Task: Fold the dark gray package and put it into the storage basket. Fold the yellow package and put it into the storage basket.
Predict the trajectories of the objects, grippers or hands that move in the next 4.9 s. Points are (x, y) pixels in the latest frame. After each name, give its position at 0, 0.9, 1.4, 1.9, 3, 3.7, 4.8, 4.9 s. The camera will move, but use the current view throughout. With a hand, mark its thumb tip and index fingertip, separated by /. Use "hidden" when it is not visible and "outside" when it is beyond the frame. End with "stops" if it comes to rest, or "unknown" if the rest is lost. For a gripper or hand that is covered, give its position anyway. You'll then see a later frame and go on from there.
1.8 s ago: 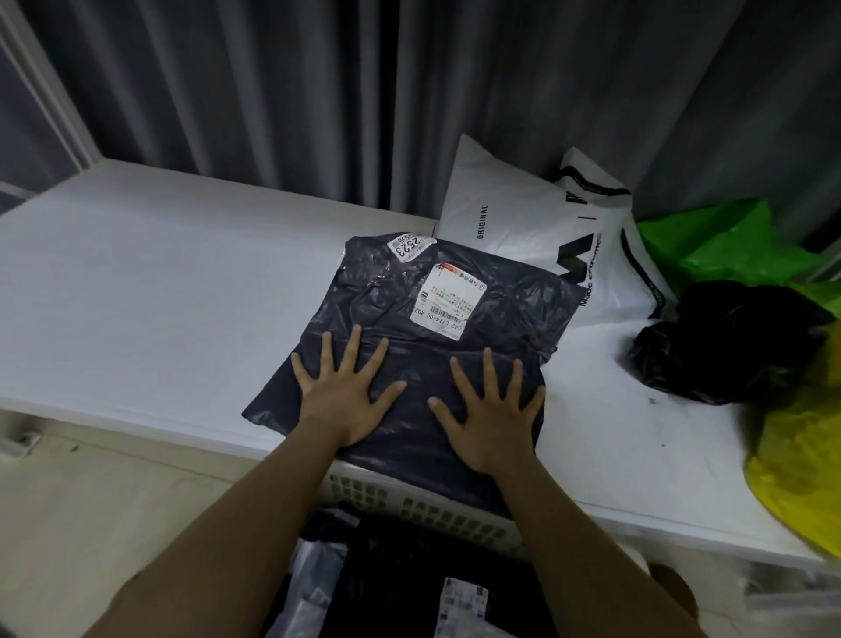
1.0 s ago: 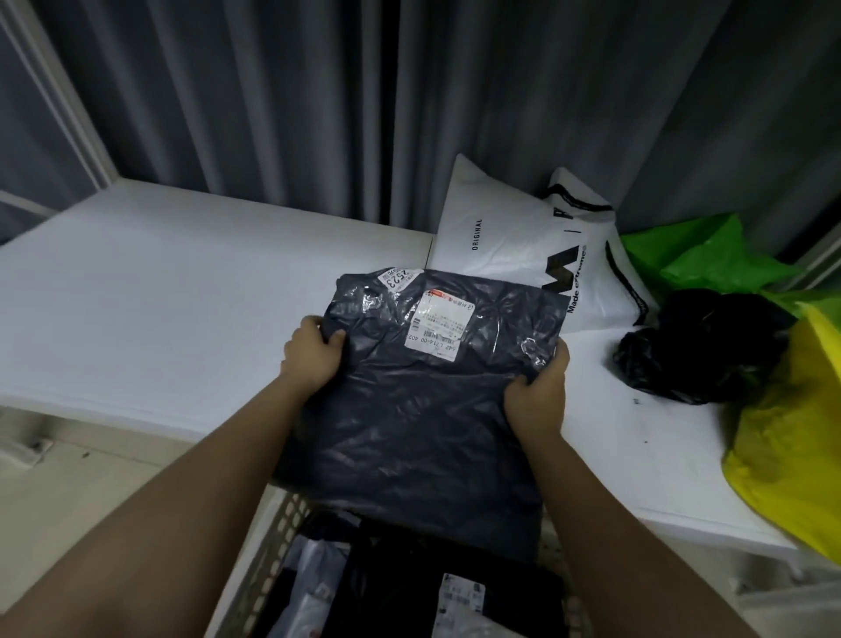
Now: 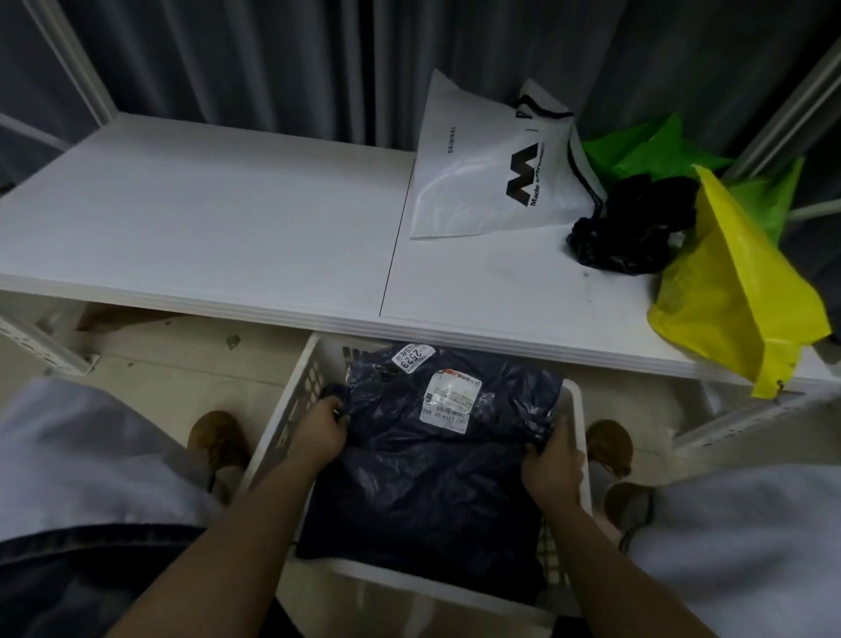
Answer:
dark gray plastic package: (434, 467) (428, 491) (433, 448) stops
yellow plastic package: (736, 289) (736, 289) (736, 289) (736, 289) (737, 281) (531, 211) (441, 277) (441, 276)
left hand: (343, 417)/(343, 419) (361, 547)/(387, 451) (409, 458)/(407, 440) (550, 330)/(545, 330) (697, 261)/(699, 263) (453, 179)/(433, 189) (406, 228)/(403, 221) (423, 262)/(431, 245)
right hand: (532, 449)/(562, 411) (456, 551)/(453, 463) (468, 469)/(469, 452) (582, 322)/(579, 302) outside (650, 212)/(641, 204) (460, 230)/(463, 203) (466, 259)/(465, 231)

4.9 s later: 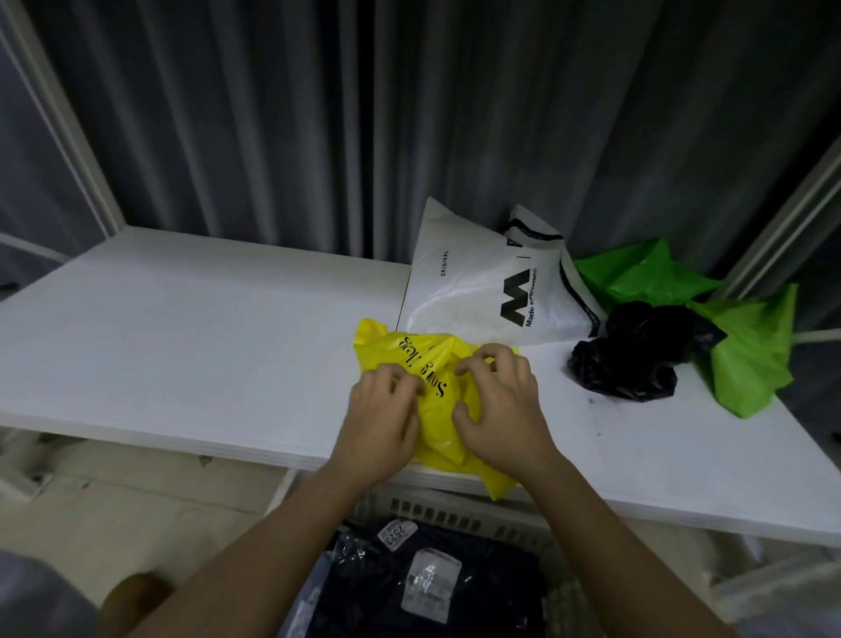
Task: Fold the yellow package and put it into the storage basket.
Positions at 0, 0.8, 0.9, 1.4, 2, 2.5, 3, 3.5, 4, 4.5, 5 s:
yellow plastic package: (434, 401) (457, 396) (448, 397) (449, 384) (441, 426) (425, 420) (389, 446) (426, 455) (425, 466) (421, 470) (421, 477)
left hand: (412, 408)/(421, 387) (382, 426)/(398, 409) (353, 424)/(372, 404) (304, 420)/(322, 409) (328, 396)/(305, 393) (311, 361)/(323, 355) (301, 311)/(317, 306) (422, 381)/(408, 344) (428, 384)/(423, 347) (428, 395)/(420, 360) (427, 398)/(420, 364)
right hand: (461, 406)/(458, 372) (546, 447)/(514, 405) (543, 453)/(516, 422) (529, 461)/(526, 466) (457, 559)/(465, 548) (511, 394)/(524, 366) (512, 385)/(508, 376) (515, 375)/(530, 359) (435, 390)/(440, 362) (432, 404)/(442, 372) (432, 405)/(440, 375)

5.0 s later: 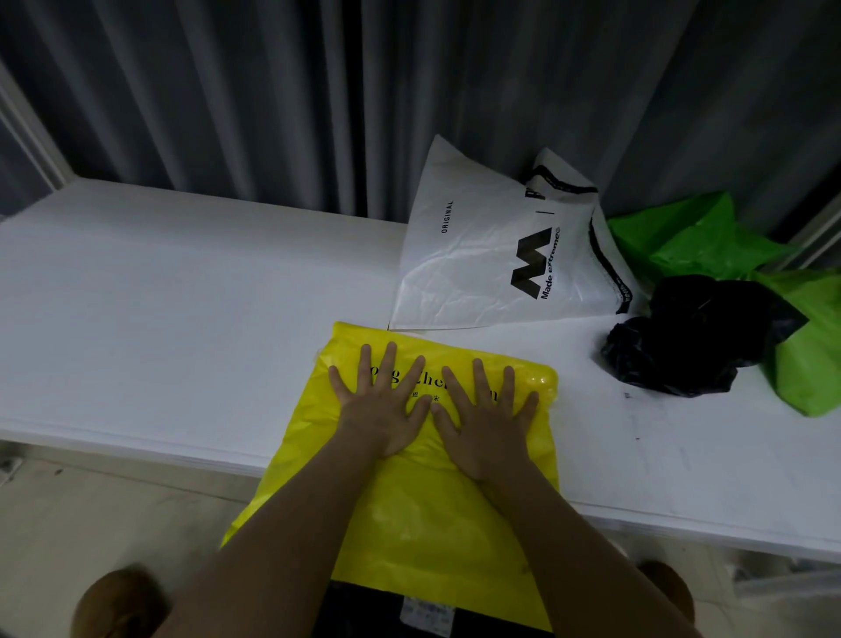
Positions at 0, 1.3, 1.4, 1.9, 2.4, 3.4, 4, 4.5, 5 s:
yellow plastic package: (423, 474) (441, 372) (437, 380) (434, 385) (434, 385) (433, 429) (434, 439) (436, 442) (436, 411)
left hand: (430, 393)/(422, 351) (438, 410)/(421, 348) (436, 412)/(418, 350) (432, 406)/(418, 356) (433, 411)/(416, 359) (430, 413)/(417, 357) (434, 403)/(414, 371) (435, 401)/(416, 367) (342, 414)/(311, 392)
right hand: (436, 406)/(446, 364) (572, 313)/(576, 295) (552, 311)/(575, 290) (444, 425)/(456, 371) (445, 427)/(455, 373) (434, 421)/(451, 368) (437, 406)/(456, 378) (436, 396)/(451, 353) (524, 441)/(553, 404)

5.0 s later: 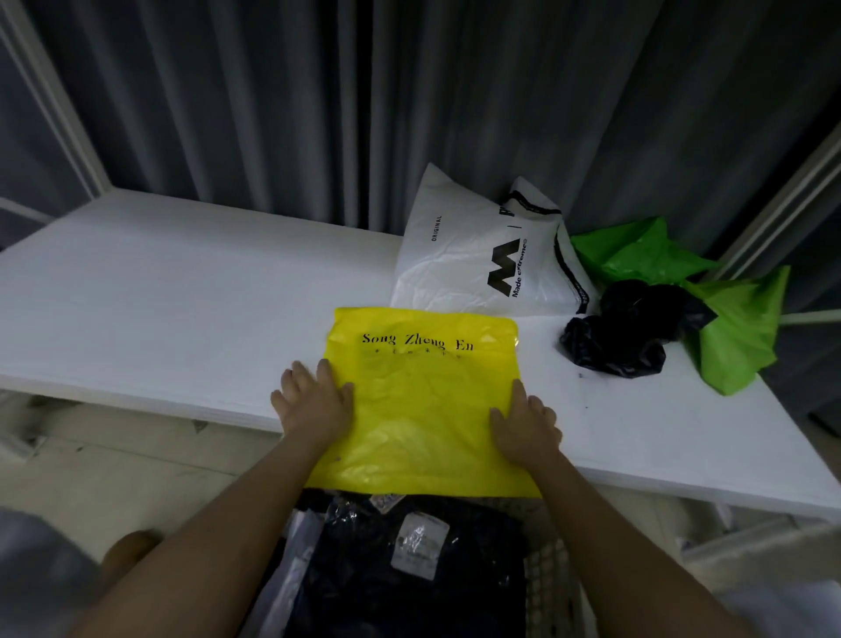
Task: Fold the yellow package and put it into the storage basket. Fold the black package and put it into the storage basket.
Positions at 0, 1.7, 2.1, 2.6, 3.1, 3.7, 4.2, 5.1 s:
yellow plastic package: (423, 401) (419, 628) (437, 552) stops
black plastic package: (633, 328) (633, 328) (633, 328) (633, 328) (642, 327) (579, 323) (479, 327) (402, 329)
left hand: (348, 382)/(322, 366) (316, 590)/(315, 555) (351, 545)/(356, 539) (463, 405)/(470, 409) (505, 335)/(511, 339) (563, 319)/(518, 276) (432, 267)/(438, 258) (344, 239)/(390, 232)
right hand: (494, 407)/(519, 381) (510, 620)/(520, 570) (464, 569)/(463, 538) (535, 420)/(528, 403) (604, 386)/(605, 339) (597, 327)/(596, 288) (522, 341)/(533, 305) (492, 331)/(482, 278)

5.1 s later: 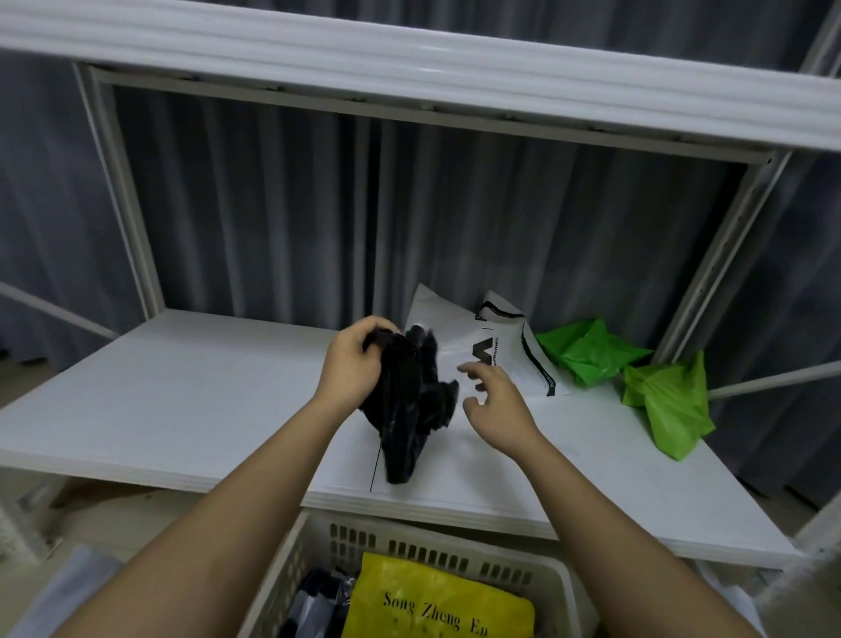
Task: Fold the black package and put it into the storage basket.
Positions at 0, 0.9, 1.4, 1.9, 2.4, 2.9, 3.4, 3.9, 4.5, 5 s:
black plastic package: (407, 399) (422, 415) (454, 410) (442, 400) (457, 401) (438, 424) (422, 438) (449, 407) (434, 407) (442, 352)
left hand: (372, 342)/(400, 337) (310, 395)/(333, 381) (460, 383)/(463, 360) (417, 354)/(424, 358) (403, 362)/(388, 316) (431, 349)/(438, 352) (461, 370)/(446, 351) (359, 344)/(366, 343) (356, 331)/(358, 331) (327, 336)/(339, 322)
right hand: (467, 398)/(458, 364) (509, 414)/(510, 415) (475, 371)/(470, 360) (485, 402)/(485, 382) (506, 377)/(505, 375) (453, 431)/(479, 370) (458, 410)/(458, 400) (530, 404)/(531, 400) (497, 366)/(498, 367) (536, 356)/(536, 349)

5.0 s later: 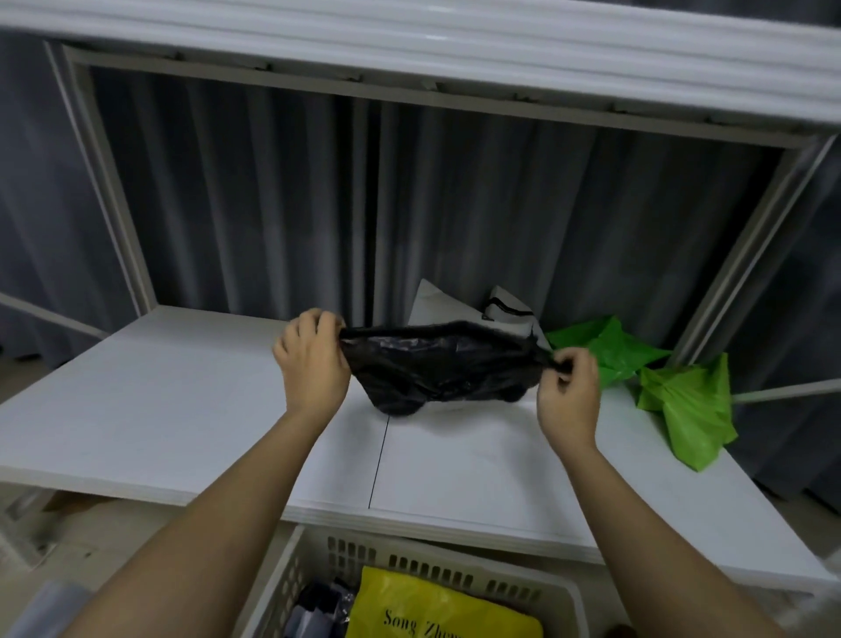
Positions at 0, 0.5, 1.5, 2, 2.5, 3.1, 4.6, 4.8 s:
black plastic package: (447, 366) (428, 467) (428, 473) (431, 499) (431, 502) (434, 497) (437, 421) (436, 430)
left hand: (319, 347)/(333, 331) (357, 503)/(366, 484) (417, 465)/(403, 431) (422, 474)/(401, 453) (428, 468)/(411, 428) (431, 458)/(412, 419) (410, 436)/(398, 407) (418, 460)/(407, 431)
right hand: (552, 370)/(553, 362) (502, 528)/(508, 492) (427, 476)/(442, 437) (430, 499)/(447, 458) (430, 471)/(446, 430) (433, 502)/(446, 460) (525, 422)/(534, 386) (465, 427)/(477, 397)

